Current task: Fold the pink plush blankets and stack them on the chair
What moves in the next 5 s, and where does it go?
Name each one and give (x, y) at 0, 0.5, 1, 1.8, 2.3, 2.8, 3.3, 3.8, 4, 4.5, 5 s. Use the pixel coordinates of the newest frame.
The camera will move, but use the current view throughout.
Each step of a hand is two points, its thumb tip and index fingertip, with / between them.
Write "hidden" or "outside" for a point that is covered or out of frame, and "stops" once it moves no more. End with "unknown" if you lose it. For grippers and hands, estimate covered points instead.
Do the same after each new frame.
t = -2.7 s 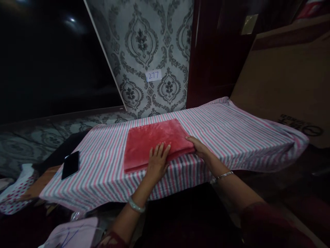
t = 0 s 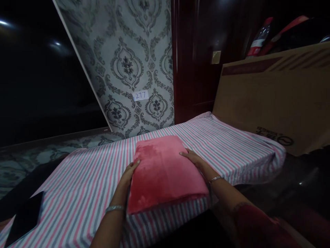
pink plush blanket: (164, 172) (160, 167) (155, 172) stops
left hand: (141, 160)/(141, 161) (136, 154)/(134, 153) (128, 168)/(127, 167) (149, 173)/(145, 161) (150, 174)/(146, 162) (143, 147)/(142, 143) (146, 151)/(144, 145) (144, 149)/(141, 145) (148, 163)/(147, 154) unknown
right hand: (179, 153)/(178, 151) (176, 145)/(175, 141) (172, 153)/(172, 152) (153, 168)/(151, 158) (175, 162)/(174, 154) (149, 147)/(146, 142) (154, 148)/(154, 142) (165, 145)/(167, 141) (160, 159)/(159, 150) (171, 171)/(171, 160) (162, 181)/(159, 168)

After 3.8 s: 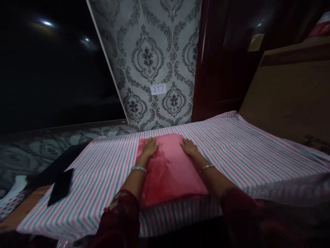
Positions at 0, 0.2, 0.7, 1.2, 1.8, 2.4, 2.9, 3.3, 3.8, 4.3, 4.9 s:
left hand: (157, 144)/(155, 139) (161, 158)/(160, 149) unknown
right hand: (180, 142)/(182, 138) (173, 156)/(173, 147) (184, 170)/(184, 159) (174, 179)/(172, 166) (191, 176)/(189, 164) (165, 158)/(165, 149) (167, 147)/(165, 140) (162, 146)/(161, 140) (184, 143)/(185, 140) (158, 173)/(157, 161) (195, 163)/(194, 155)

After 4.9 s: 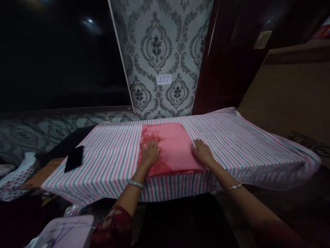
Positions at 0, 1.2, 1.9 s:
left hand: (157, 149)/(158, 141) (148, 131)/(144, 127) (149, 129)/(147, 126)
right hand: (191, 147)/(191, 141) (166, 142)/(163, 135) (165, 131)/(164, 127)

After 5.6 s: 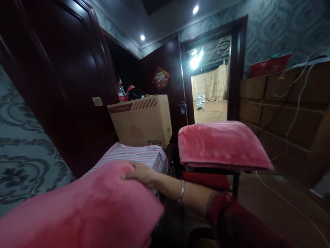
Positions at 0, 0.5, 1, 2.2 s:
pink plush blanket: (90, 210) (196, 130) (218, 133) (225, 137)
right hand: (116, 178)/(115, 169) (217, 103)/(212, 97) (236, 118)/(234, 116) (200, 141)/(195, 140)

